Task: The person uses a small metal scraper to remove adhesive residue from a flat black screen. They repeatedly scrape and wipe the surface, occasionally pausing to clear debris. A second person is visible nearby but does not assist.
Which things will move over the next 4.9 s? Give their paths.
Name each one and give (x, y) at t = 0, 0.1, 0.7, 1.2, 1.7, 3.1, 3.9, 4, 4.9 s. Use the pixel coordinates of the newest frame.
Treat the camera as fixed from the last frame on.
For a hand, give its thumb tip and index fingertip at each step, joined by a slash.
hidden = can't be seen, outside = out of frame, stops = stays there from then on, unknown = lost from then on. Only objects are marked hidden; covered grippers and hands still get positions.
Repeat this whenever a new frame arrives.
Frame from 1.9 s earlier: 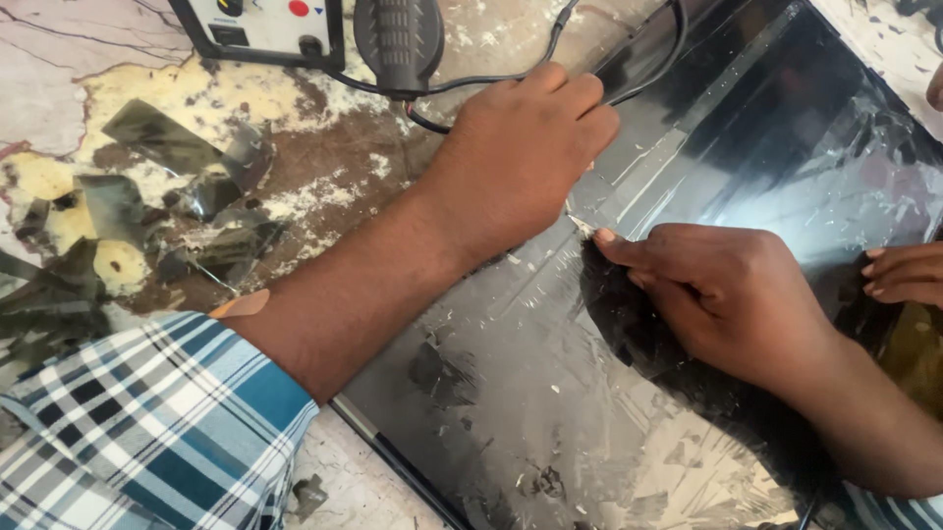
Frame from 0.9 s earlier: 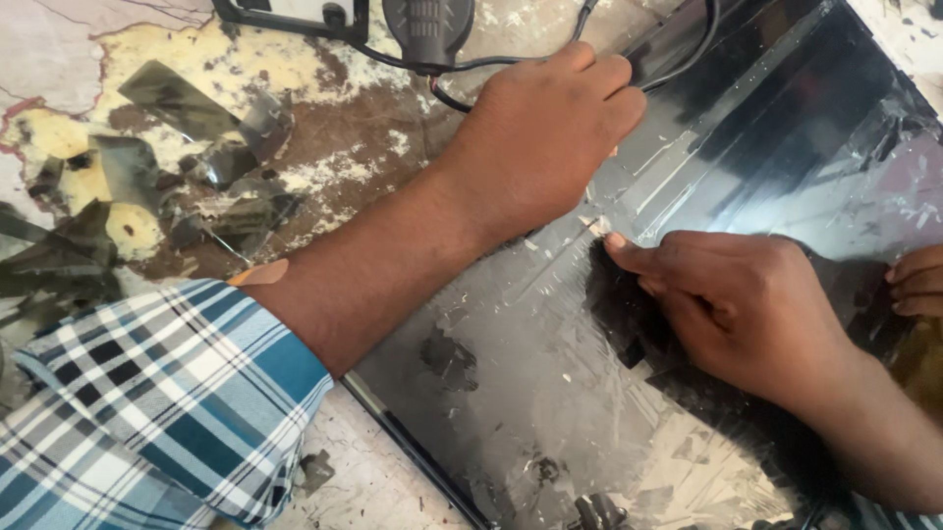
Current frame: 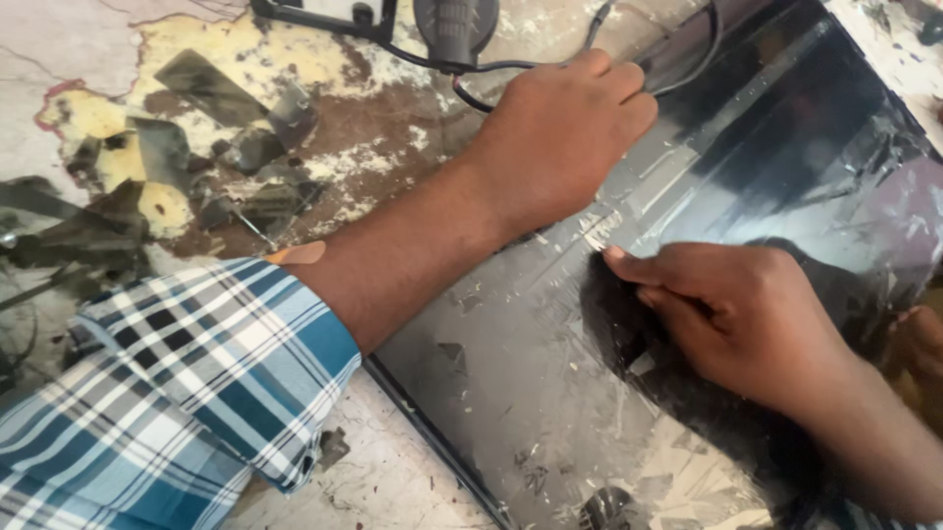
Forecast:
small metal scraper blade: (600, 246) (598, 246) (578, 240) (585, 304) (654, 372) (667, 403) (675, 412) (660, 405) (676, 417)
left hand: (609, 134)/(622, 126) (615, 135)/(621, 128) (620, 133)/(629, 127) (643, 168)/(635, 152) (608, 210)/(615, 194) (603, 245)/(623, 219) (583, 221)/(604, 212) (562, 228)/(588, 221) (636, 242)/(633, 233)
right hand: (645, 296)/(614, 262) (641, 299)/(611, 258) (625, 295)/(593, 254) (637, 356)/(629, 340) (692, 423)/(667, 371) (700, 447)/(673, 398) (700, 456)/(677, 405) (691, 453)/(663, 401) (699, 458)/(679, 411)

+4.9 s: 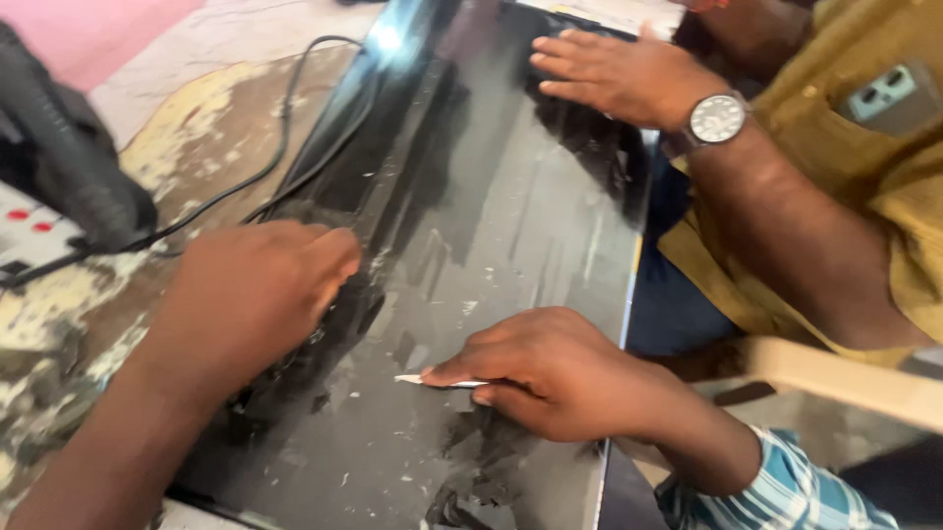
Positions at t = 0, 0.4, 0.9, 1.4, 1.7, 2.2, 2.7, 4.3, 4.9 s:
small metal scraper blade: (435, 381) (436, 383) (436, 382) (436, 382) (435, 382) (436, 382) (439, 387) (400, 383) (430, 378)
left hand: (347, 270)/(342, 265) (339, 271)/(332, 263) (332, 290)/(331, 260) (318, 281)/(326, 270) (316, 267)/(328, 264) (303, 276)/(323, 270) (290, 288)/(314, 267) (284, 299)/(291, 306) (96, 333)/(88, 332)
right hand: (478, 399)/(428, 376) (480, 400)/(424, 382) (475, 402)/(424, 382) (476, 401)/(422, 381) (474, 404)/(422, 381) (473, 402)/(421, 380) (472, 401)/(420, 394) (427, 386)/(389, 384) (454, 382)/(412, 382)

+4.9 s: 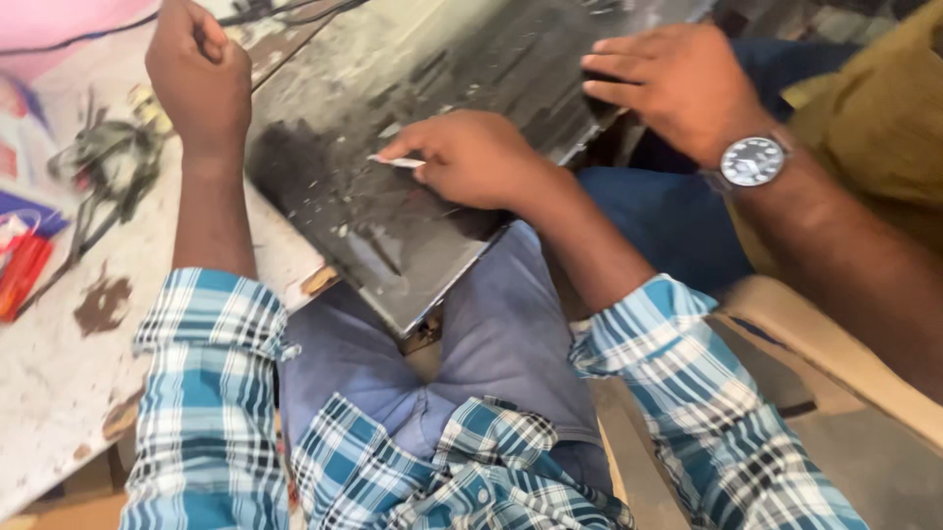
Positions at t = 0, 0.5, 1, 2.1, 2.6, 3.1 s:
small metal scraper blade: (398, 160) (400, 159) (400, 160) (408, 155) (413, 130) (426, 39)
right hand: (416, 175)/(383, 157) (423, 174)/(389, 151) (423, 176)/(389, 152) (439, 171)/(397, 145) (444, 147)/(414, 130) (447, 54)/(432, 27)

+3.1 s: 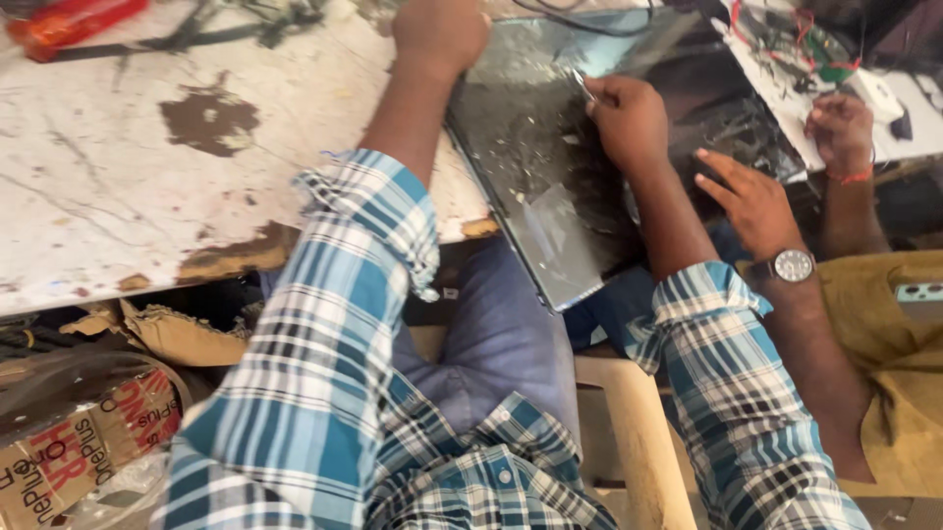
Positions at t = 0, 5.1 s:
small metal scraper blade: (585, 87) (453, 394)
right hand: (594, 109)/(594, 82) (693, 206)/(686, 182)

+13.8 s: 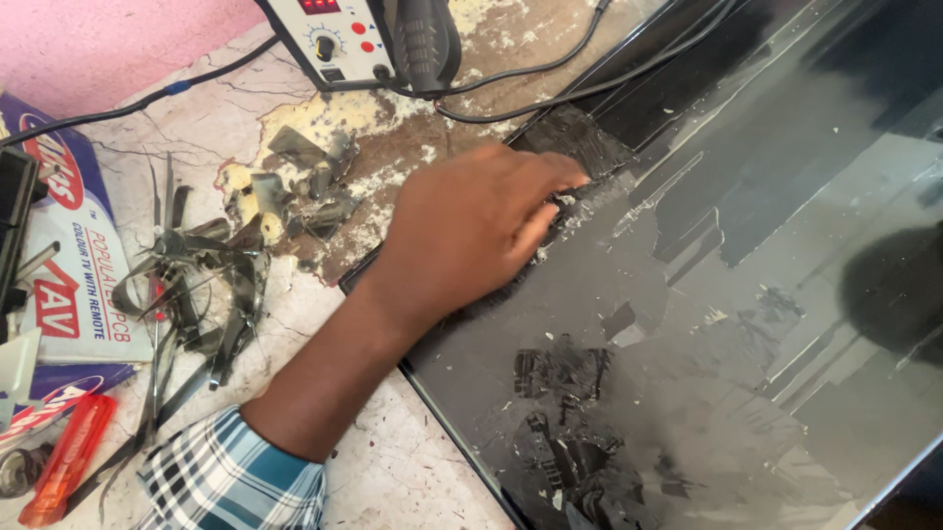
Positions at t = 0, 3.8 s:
left hand: (555, 208)/(570, 176) (542, 198)/(540, 202)

